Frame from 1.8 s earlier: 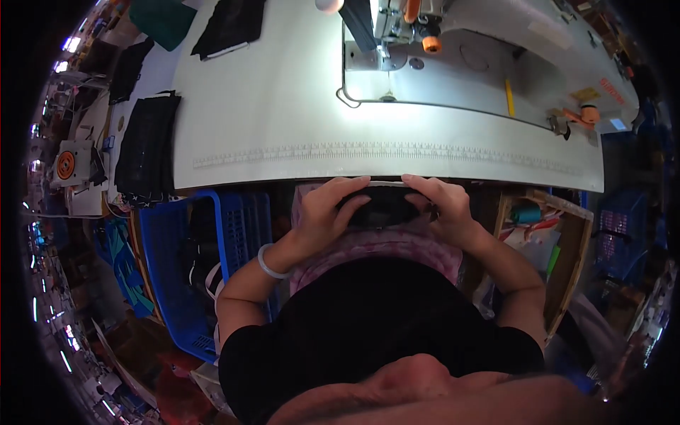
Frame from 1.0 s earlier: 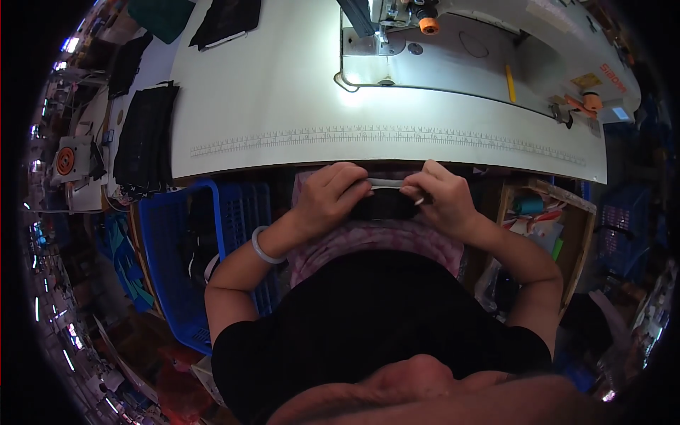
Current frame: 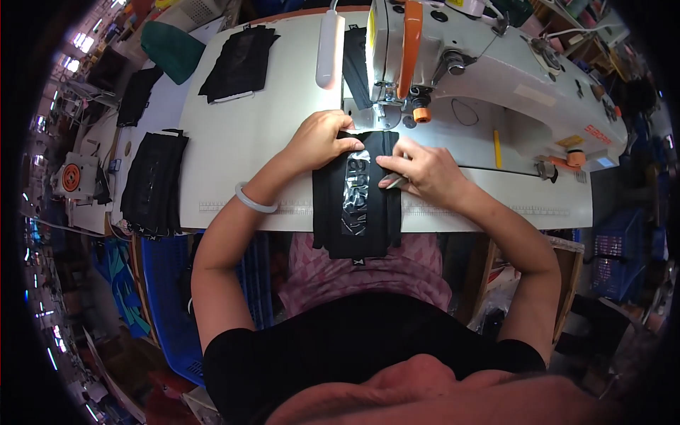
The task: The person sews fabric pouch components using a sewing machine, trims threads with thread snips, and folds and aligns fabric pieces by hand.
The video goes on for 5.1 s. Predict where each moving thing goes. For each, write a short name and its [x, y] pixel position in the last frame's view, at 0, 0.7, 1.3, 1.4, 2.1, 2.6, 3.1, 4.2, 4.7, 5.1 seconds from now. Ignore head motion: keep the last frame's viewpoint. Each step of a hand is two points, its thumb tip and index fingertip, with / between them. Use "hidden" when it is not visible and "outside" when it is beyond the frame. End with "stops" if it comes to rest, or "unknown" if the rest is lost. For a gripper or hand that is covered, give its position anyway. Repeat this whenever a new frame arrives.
black fabric pouch panel with glossy logo: [357, 193] [359, 177] [357, 170] [357, 168] [358, 148] stops
black fabric pouch panel with glossy logo: [355, 64] [355, 64] [355, 64] [355, 64] [372, 51] [390, 40] [387, 39] [291, 29] [302, 30] hidden
metal thread snips: [397, 182] [406, 159] [407, 165] [408, 160] hidden hidden hidden hidden hidden [423, 87]
left hand: [357, 151]/[347, 134] [373, 167]/[382, 140] [374, 159]/[378, 136] [375, 156]/[378, 133] [359, 67]/[348, 58] [375, 67]/[363, 61] [372, 64]/[363, 57] [302, 37]/[296, 36] [320, 31]/[316, 25] [311, 48]/[313, 48]
right hand: [387, 173]/[385, 150] [416, 146]/[394, 134] [416, 149]/[388, 133] [416, 146]/[389, 131] [438, 134]/[438, 120] [425, 102]/[428, 92] [419, 89]/[421, 67] [428, 103]/[426, 94] [434, 104]/[431, 91] [430, 99]/[432, 89]

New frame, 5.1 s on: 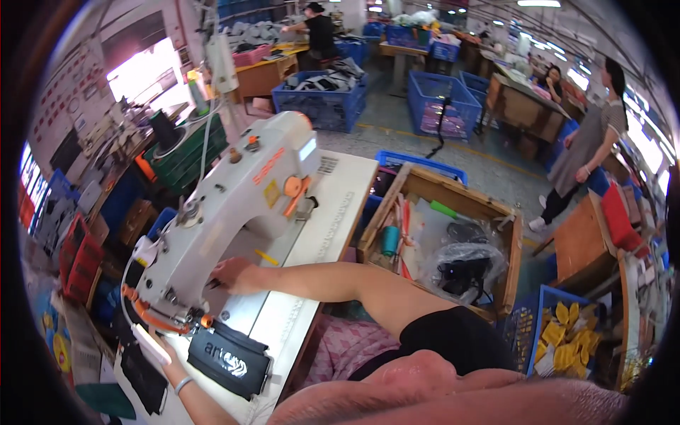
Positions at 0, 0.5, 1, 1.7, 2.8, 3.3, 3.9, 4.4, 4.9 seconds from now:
black fabric pouch panel with glossy logo: [228, 361] [228, 361] [228, 361] [228, 361] [228, 361] [228, 361] [226, 356] [228, 355] [211, 345]
black fabric pouch panel with glossy logo: hidden hidden hidden [105, 341] [122, 367] [134, 364] [139, 374] stops
metal thread snips: [214, 284] [209, 290] [216, 293] [235, 287] [225, 297] [225, 292] [232, 297] [288, 345] [265, 333]
left hand: [161, 325]/[162, 323] [159, 320]/[161, 319] [157, 305]/[163, 305] [99, 360]/[109, 357] [142, 364]/[124, 372] [146, 368]/[128, 361] [260, 367]/[249, 353] [280, 373]/[270, 359] [251, 360]/[247, 352]
right hand: [223, 284]/[218, 278] [217, 290]/[213, 284] [223, 291]/[221, 288] [234, 293]/[227, 291] [229, 297]/[220, 299] [224, 300]/[217, 296] [230, 301]/[226, 295] [276, 339]/[269, 342] [259, 331]/[246, 335]

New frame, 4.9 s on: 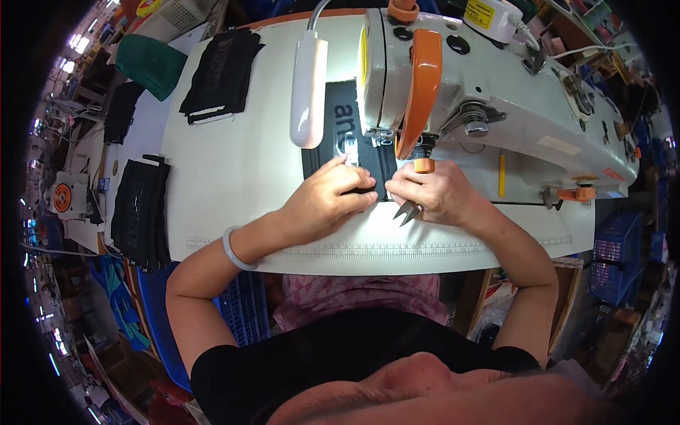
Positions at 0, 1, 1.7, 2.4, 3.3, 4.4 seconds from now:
black fabric pouch panel with glossy logo: [346, 143] [340, 95] [304, 147] [309, 164] [307, 138] [342, 209]
metal thread snips: [409, 211] [402, 184] [399, 185] [403, 193] [410, 185] [410, 186]
left hand: [361, 209]/[372, 201] [354, 153]/[362, 144] [361, 156]/[342, 127] [345, 195]/[362, 170] [349, 167]/[362, 152] [354, 186]/[360, 165]
right hand: [404, 199]/[393, 188] [395, 179]/[386, 150] [398, 181]/[380, 152] [410, 180]/[383, 160] [414, 178]/[404, 167] [412, 178]/[400, 163]

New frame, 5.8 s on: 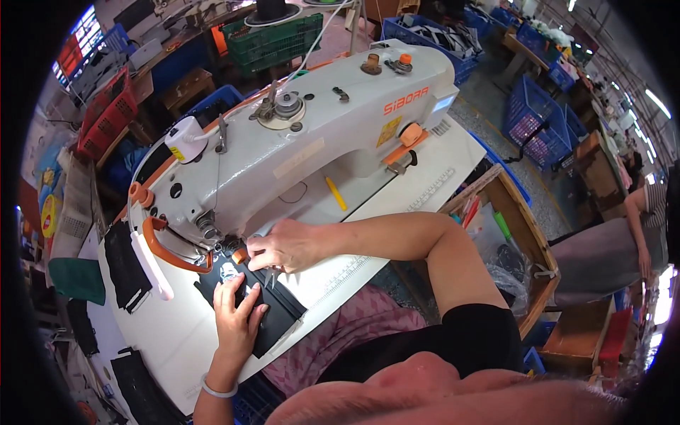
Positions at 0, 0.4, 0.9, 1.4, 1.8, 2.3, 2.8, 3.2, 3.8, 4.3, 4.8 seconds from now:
black fabric pouch panel with glossy logo: [249, 301] [246, 299] [242, 302] [243, 300] [227, 282] [205, 252] [197, 275] [219, 305] [214, 307] [216, 305] [215, 297]
metal thread snips: [273, 276] [278, 285] [312, 299] [335, 321] [314, 304] [288, 271] [284, 264] [283, 262] [286, 285] [275, 282] [283, 269]
left hand: [263, 308]/[257, 288] [270, 314]/[259, 291] [284, 315]/[264, 288] [285, 317]/[265, 290] [268, 301]/[249, 276] [235, 264]/[220, 244] [224, 266]/[209, 249] [249, 288]/[241, 270] [239, 291]/[244, 269] [249, 289]/[241, 273] [250, 282]/[239, 265]
right hand: [273, 268]/[258, 268] [276, 276]/[262, 277] [302, 287]/[288, 290] [322, 309]/[312, 311] [305, 292]/[296, 294] [288, 257]/[257, 260] [290, 251]/[253, 253] [283, 254]/[252, 263] [271, 279]/[250, 272] [266, 263]/[261, 267] [281, 257]/[255, 263]

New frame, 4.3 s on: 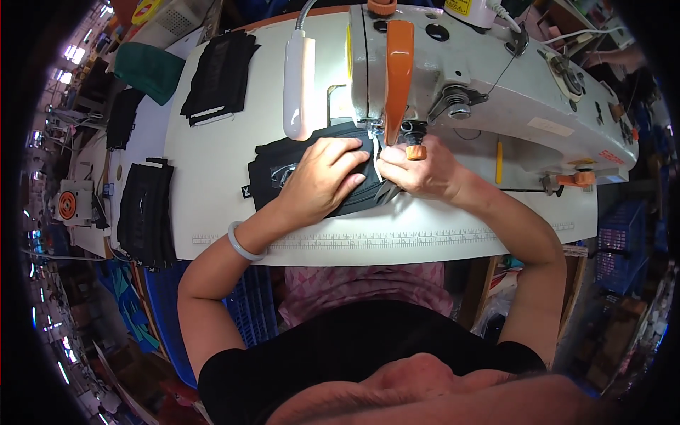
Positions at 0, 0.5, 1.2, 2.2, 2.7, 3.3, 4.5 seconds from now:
black fabric pouch panel with glossy logo: [317, 172] [319, 162] [321, 104] [337, 82] stops
black fabric pouch panel with glossy logo: [146, 214] [146, 214] [146, 214] [146, 214] [97, 207] [313, 231] [370, 284]
metal thread snips: [390, 191] [406, 185] hidden [510, 201] [442, 199] [369, 209] [396, 290]
left hand: [359, 179]/[364, 158] [365, 174]/[367, 149] [358, 128]/[356, 102] [196, 171]/[181, 151] [111, 229]/[108, 224] [286, 224]/[270, 194] [354, 287]/[351, 282]
right hand: [394, 168]/[388, 167] [409, 172]/[384, 159] [643, 141]/[643, 135] [498, 186]/[492, 187] [413, 191]/[412, 193] [332, 220]/[333, 213] [393, 281]/[389, 279]

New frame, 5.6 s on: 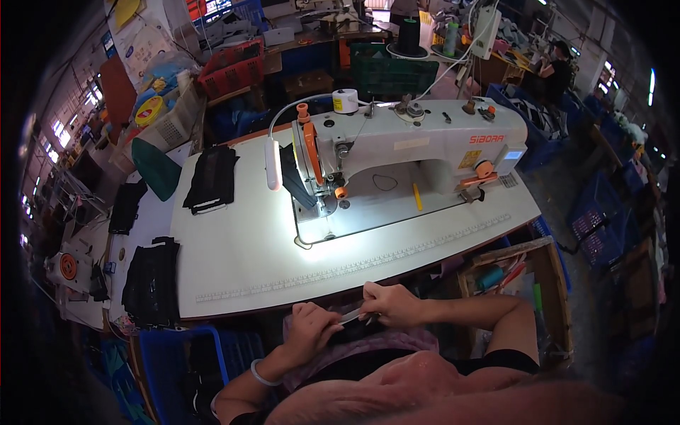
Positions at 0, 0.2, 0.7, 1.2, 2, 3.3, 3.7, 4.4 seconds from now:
black fabric pouch panel with glossy logo: [294, 177] [294, 177] [294, 177] [294, 177] [294, 177] [296, 157] [312, 149] [218, 173]
black fabric pouch panel with glossy logo: [353, 325] [353, 325] [350, 325] [322, 274] [320, 262] [316, 233] stops
metal thread snips: [371, 319] [372, 327] [377, 315] [344, 242] [348, 235] [351, 210] hidden hidden
left hand: [339, 329]/[337, 322] [339, 329]/[340, 322] [335, 320]/[332, 316] [313, 242]/[303, 233] [326, 245]/[326, 219] [302, 182]/[295, 178] [304, 163]/[296, 156] [208, 182]/[197, 176]
right hand: [365, 318]/[366, 313] [365, 320]/[365, 315] [365, 315]/[356, 309] [332, 246]/[327, 234] [351, 222]/[334, 215] [360, 216]/[356, 206] [368, 191]/[368, 179] [374, 206]/[376, 197]

